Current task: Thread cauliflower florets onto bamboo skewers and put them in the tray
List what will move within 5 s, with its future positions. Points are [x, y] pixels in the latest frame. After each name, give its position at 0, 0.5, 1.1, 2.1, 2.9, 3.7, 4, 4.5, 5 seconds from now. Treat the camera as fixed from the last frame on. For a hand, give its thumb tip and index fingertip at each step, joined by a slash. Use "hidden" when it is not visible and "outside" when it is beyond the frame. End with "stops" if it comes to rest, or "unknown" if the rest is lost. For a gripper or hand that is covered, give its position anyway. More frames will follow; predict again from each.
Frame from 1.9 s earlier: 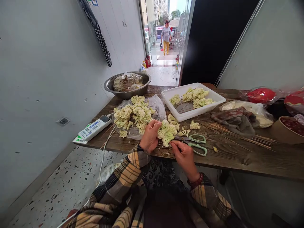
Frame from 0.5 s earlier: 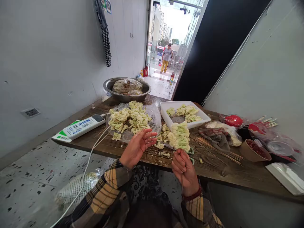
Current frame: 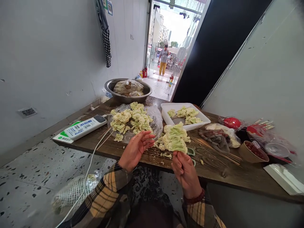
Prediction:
bunch of cauliflower skewers: [175, 138] [161, 144] [159, 145] [162, 144] [183, 113] stops
bunch of cauliflower skewers: [142, 124] [142, 124] [142, 124] [142, 124] [142, 124] [142, 124] [142, 124] [140, 126] [154, 126]
left hand: [146, 132]/[151, 133] [152, 130]/[156, 130] [157, 133]/[155, 136] [161, 133]/[158, 135] [136, 132]/[137, 134] [136, 133]/[136, 132] [135, 135]/[136, 133] stops
right hand: [177, 153]/[172, 155] [163, 157]/[160, 160] [162, 159]/[158, 158] [169, 155]/[164, 156] [184, 113]/[182, 116] [183, 117]/[180, 118] [178, 125]/[175, 124] [143, 136]/[146, 139] [158, 138]/[155, 140]

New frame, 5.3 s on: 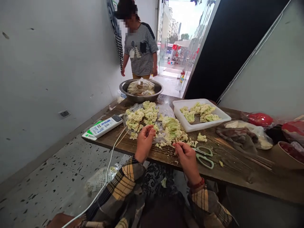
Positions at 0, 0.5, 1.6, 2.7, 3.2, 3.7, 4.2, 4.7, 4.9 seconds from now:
bunch of cauliflower skewers: [172, 129] [177, 129] [176, 130] [179, 128] [178, 129] [177, 129] [177, 130] [174, 130] [169, 122]
left hand: [154, 129]/[154, 127] [165, 129]/[164, 128] [170, 127]/[169, 124] [165, 135]/[165, 136] [167, 136]/[167, 136] [168, 135]/[168, 135] [159, 133]/[159, 133] [125, 128]/[124, 131] [126, 129]/[125, 135]
right hand: [177, 144]/[173, 145] [183, 145]/[178, 146] [182, 146]/[177, 148] [181, 147]/[178, 147] [180, 147]/[178, 148] [180, 147]/[178, 148] [180, 148]/[178, 148] [177, 145]/[176, 146] [174, 137]/[173, 137]

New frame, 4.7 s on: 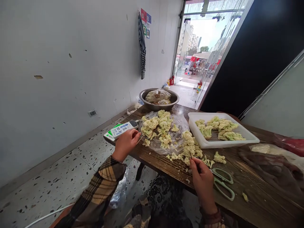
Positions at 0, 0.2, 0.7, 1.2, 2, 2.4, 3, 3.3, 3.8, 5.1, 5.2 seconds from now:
bunch of cauliflower skewers: [189, 143] [184, 134] [169, 135] [193, 138] [203, 143] [197, 146] [194, 147] [191, 147] [190, 138] [202, 142] [203, 143]
cauliflower skewer: [150, 126] [150, 125] [146, 116] [190, 138] hidden hidden hidden hidden hidden hidden hidden
cauliflower skewer: hidden hidden hidden [150, 128] [150, 128] [150, 128] [150, 128] [150, 128] [149, 125] [197, 146] [198, 147]
left hand: [141, 134]/[140, 136] [142, 135]/[140, 141] [138, 135]/[139, 138] [177, 167]/[177, 169] [191, 156]/[190, 156] [185, 143]/[185, 143] [183, 148]/[185, 148] [168, 136]/[169, 133] [155, 132]/[155, 131] [187, 170]/[187, 176] [189, 172]/[188, 178]
right hand: [192, 161]/[189, 161] [189, 151]/[187, 151] [182, 148]/[180, 146] [184, 153]/[181, 152] [202, 164]/[198, 165] [198, 165]/[195, 167] [195, 166]/[193, 166] [194, 166]/[192, 165] [192, 155]/[189, 154] [192, 160]/[187, 160] [193, 162]/[189, 162]

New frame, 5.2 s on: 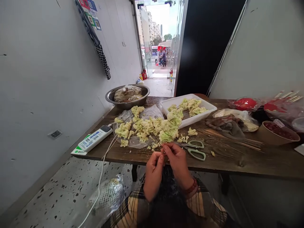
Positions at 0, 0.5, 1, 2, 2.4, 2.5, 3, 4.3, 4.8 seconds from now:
bunch of cauliflower skewers: [170, 127] [167, 131] [158, 145] [154, 139] [145, 139] [145, 138] [143, 135] [137, 144] [138, 148]
green-handled scissors: [192, 148] [192, 148] [192, 148] [192, 148] [187, 148] [189, 148] [189, 150] [175, 172] [176, 169]
left hand: [163, 156]/[164, 162] [163, 153]/[163, 151] [149, 138]/[150, 134] [155, 146]/[159, 141] [148, 142]/[150, 137] [147, 140]/[150, 136] [146, 139]/[144, 135] [151, 147]/[143, 137] [151, 151]/[142, 139]
right hand: [164, 146]/[162, 148] [171, 153]/[169, 156] [170, 163]/[168, 165] [165, 156]/[162, 157] [186, 152]/[183, 146] [191, 153]/[187, 146] [193, 152]/[189, 146] [174, 184]/[171, 162] [174, 179]/[171, 158]

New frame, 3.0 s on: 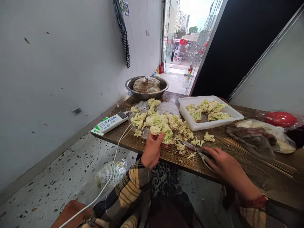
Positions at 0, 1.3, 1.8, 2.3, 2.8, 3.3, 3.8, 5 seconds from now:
bunch of cauliflower skewers: [161, 128] [155, 135] [153, 140] [157, 144] [160, 143] [159, 135] [159, 137] [163, 134]
green-handled scissors: [202, 153] [188, 173] [188, 171] [188, 167] [190, 166] [191, 164] [194, 162] [196, 161]
left hand: [164, 133]/[161, 128] [168, 142]/[161, 130] [166, 146]/[158, 132] [171, 149]/[169, 141] [171, 149]/[170, 141] [174, 141]/[165, 130] [172, 143]/[164, 131] [174, 141]/[166, 129]
right hand: [209, 157]/[205, 149] [188, 186]/[187, 162] [188, 181]/[186, 158] [188, 176]/[187, 155] [190, 173]/[186, 160] [192, 174]/[192, 155] [193, 173]/[193, 152] [196, 170]/[196, 154]

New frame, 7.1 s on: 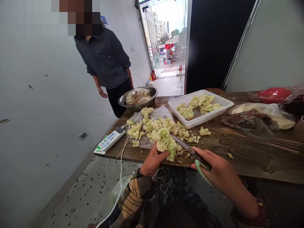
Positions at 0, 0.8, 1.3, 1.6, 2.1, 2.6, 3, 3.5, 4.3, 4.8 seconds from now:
bunch of cauliflower skewers: [166, 142] [165, 149] [167, 151] [168, 152] [169, 157] [170, 159] [169, 159] [173, 160] [172, 158] [172, 157]
green-handled scissors: [196, 158] [193, 157] [197, 158] [200, 158] [202, 156] [200, 157] [202, 158] [203, 158] [200, 159] [197, 158]
left hand: [170, 151]/[167, 138] [166, 146]/[164, 139] [165, 142]/[166, 146] [168, 144]/[167, 150] [169, 145]/[168, 153] [168, 147]/[170, 153] [174, 157]/[174, 151] [176, 160]/[176, 152] [175, 159]/[175, 154] [175, 156]/[175, 153]
right hand: [195, 163]/[192, 148] [195, 161]/[189, 147] [198, 164]/[193, 149] [205, 163]/[195, 151] [204, 161]/[198, 152] [206, 161]/[200, 156] [206, 165]/[200, 154] [209, 164]/[202, 155] [206, 164]/[199, 156] [204, 161]/[198, 154]

